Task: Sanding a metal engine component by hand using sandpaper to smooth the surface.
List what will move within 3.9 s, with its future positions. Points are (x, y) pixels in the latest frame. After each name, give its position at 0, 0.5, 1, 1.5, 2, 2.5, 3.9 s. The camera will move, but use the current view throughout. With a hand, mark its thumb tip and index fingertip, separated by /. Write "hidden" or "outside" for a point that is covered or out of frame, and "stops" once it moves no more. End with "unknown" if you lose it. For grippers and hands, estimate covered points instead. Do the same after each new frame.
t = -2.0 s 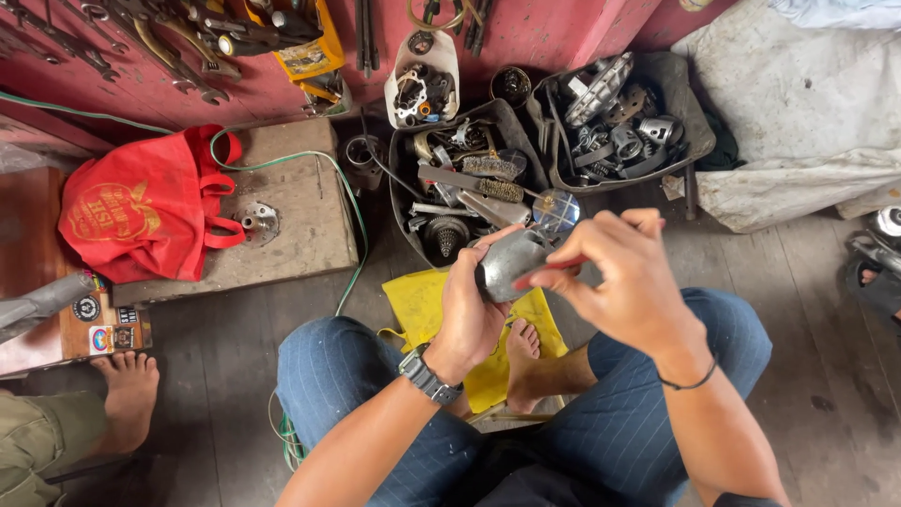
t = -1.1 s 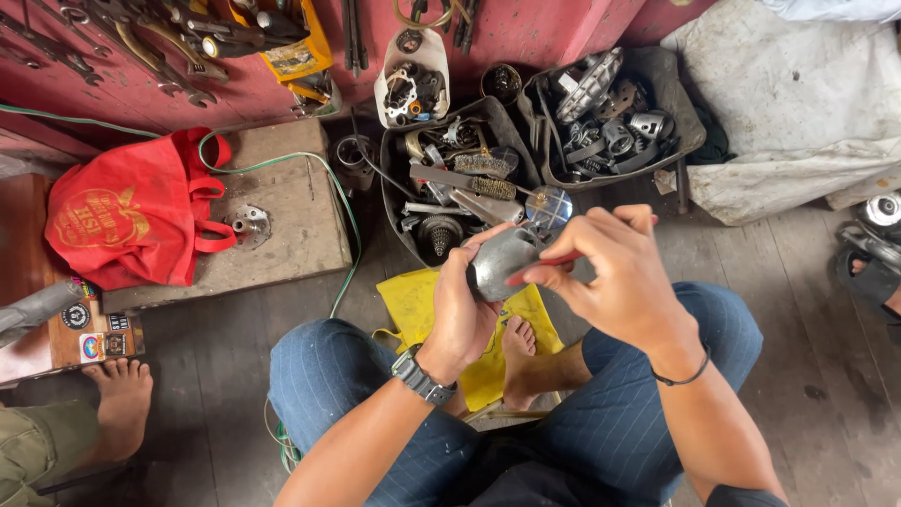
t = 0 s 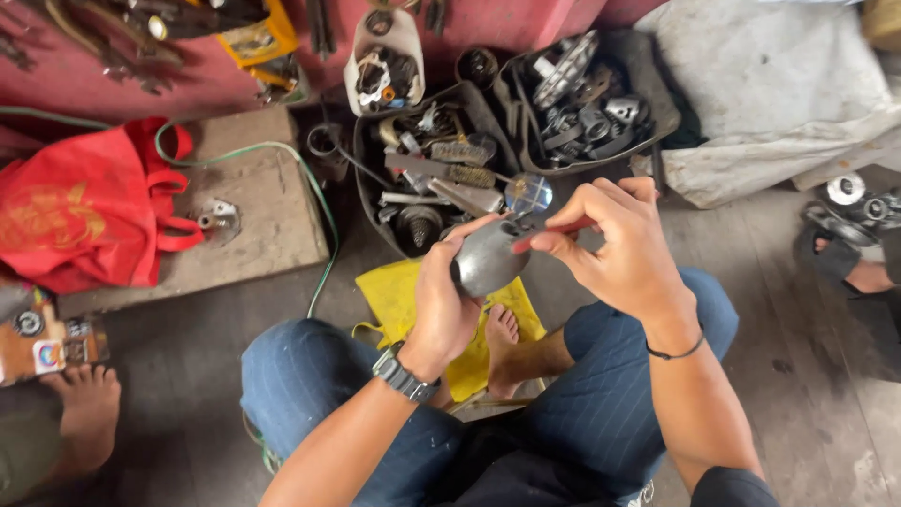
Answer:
rounded silver metal engine component: (490, 258) (488, 255) (489, 256) (494, 259) (487, 253) (482, 250) (464, 239)
red sandpaper strip: (532, 241) (526, 247) (512, 267) (537, 239) (523, 250) (503, 269) (462, 259)
left hand: (460, 241)/(495, 215) (460, 242)/(495, 216) (463, 242)/(495, 217) (465, 246)/(498, 217) (456, 242)/(491, 214) (455, 237)/(488, 210) (430, 235)/(457, 198)
right hand: (525, 243)/(555, 229) (515, 251)/(544, 234) (498, 275)/(527, 254) (531, 240)/(558, 227) (516, 249)/(548, 233) (492, 275)/(522, 254) (484, 272)/(476, 255)

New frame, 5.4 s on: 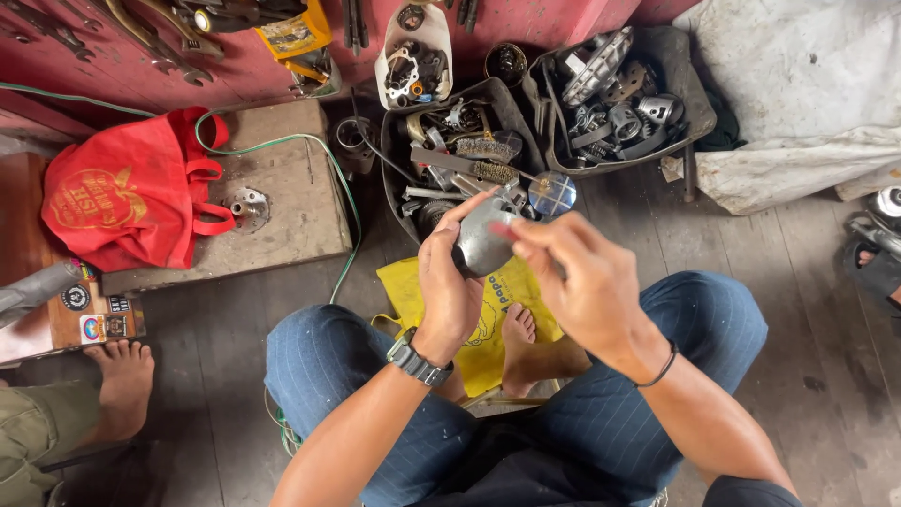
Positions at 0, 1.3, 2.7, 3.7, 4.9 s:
red sandpaper strip: (501, 230) (490, 249) (505, 238) (490, 247) (508, 223)
right hand: (520, 247)/(516, 236) (514, 265)/(505, 253) (524, 254)/(521, 246) (514, 260)/(500, 249) (530, 239)/(524, 223)

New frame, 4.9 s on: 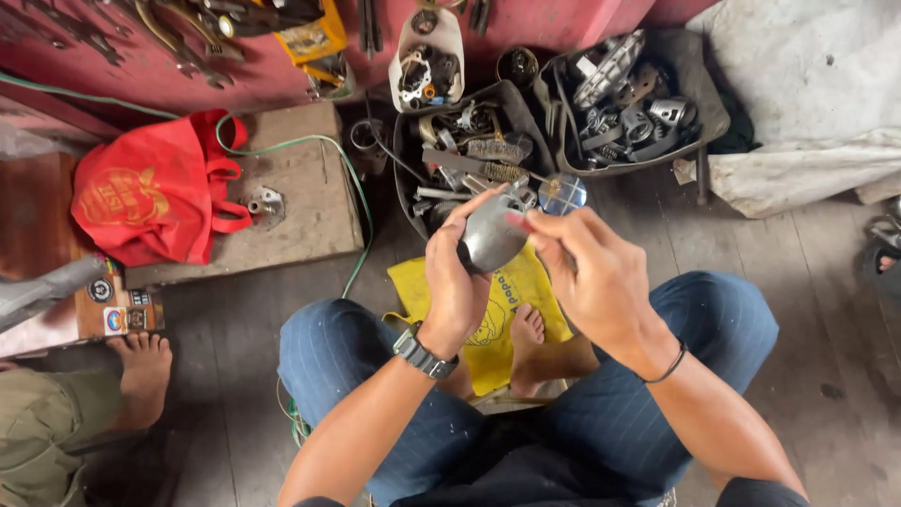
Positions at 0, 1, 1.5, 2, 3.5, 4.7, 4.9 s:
red sandpaper strip: (515, 221) (503, 242) (524, 221) (496, 248) stops
right hand: (536, 237)/(530, 221) (524, 258)/(519, 246) (540, 237)/(538, 223) (518, 264)/(510, 252) stops

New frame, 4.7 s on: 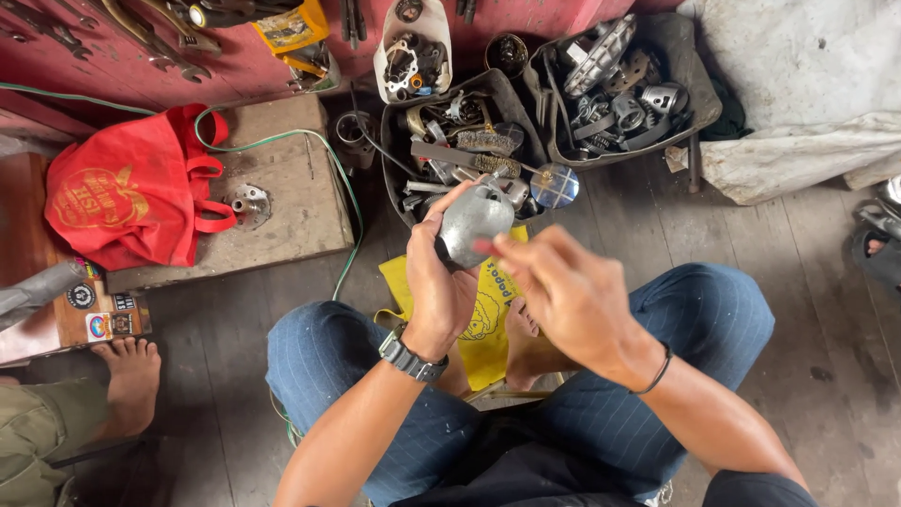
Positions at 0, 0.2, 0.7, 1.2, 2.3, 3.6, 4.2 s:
red sandpaper strip: (484, 246) (488, 244) (504, 221) (477, 253) (494, 237) (497, 251) (487, 261)
right hand: (509, 263)/(498, 246) (511, 260)/(502, 244) (528, 236)/(522, 220) (502, 266)/(491, 250) (516, 253)/(510, 239) (502, 253)/(512, 240) (486, 265)/(506, 248)

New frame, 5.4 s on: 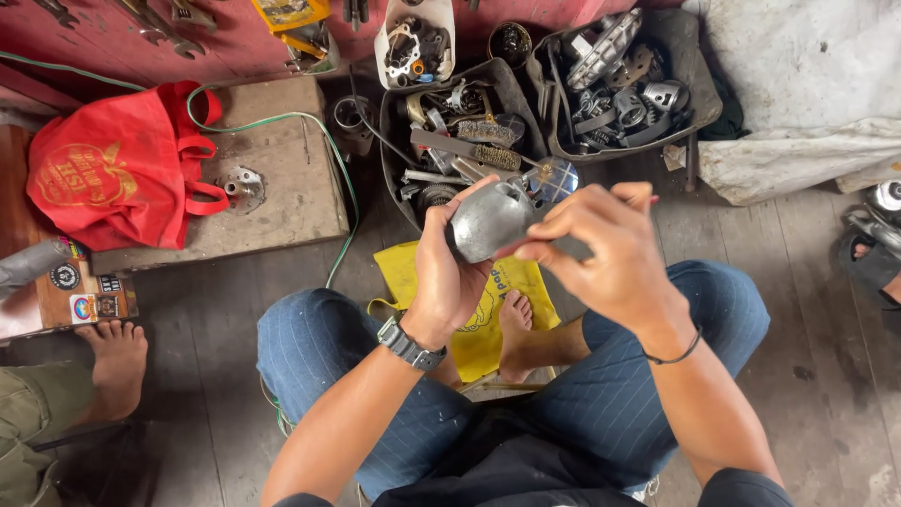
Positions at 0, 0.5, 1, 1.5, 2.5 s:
rounded silver metal engine component: (490, 221) (490, 223) (494, 221) (500, 223) (512, 233)
red sandpaper strip: (514, 246) (543, 221) (526, 240) (543, 234) (553, 237)
left hand: (454, 205)/(488, 175) (458, 207)/(492, 178) (460, 203)/(495, 175) (469, 206)/(503, 181) (487, 211)/(520, 191)
right hand: (513, 248)/(532, 236) (544, 225)/(567, 211) (525, 243)/(546, 225) (525, 250)/(551, 225) (546, 250)/(572, 225)

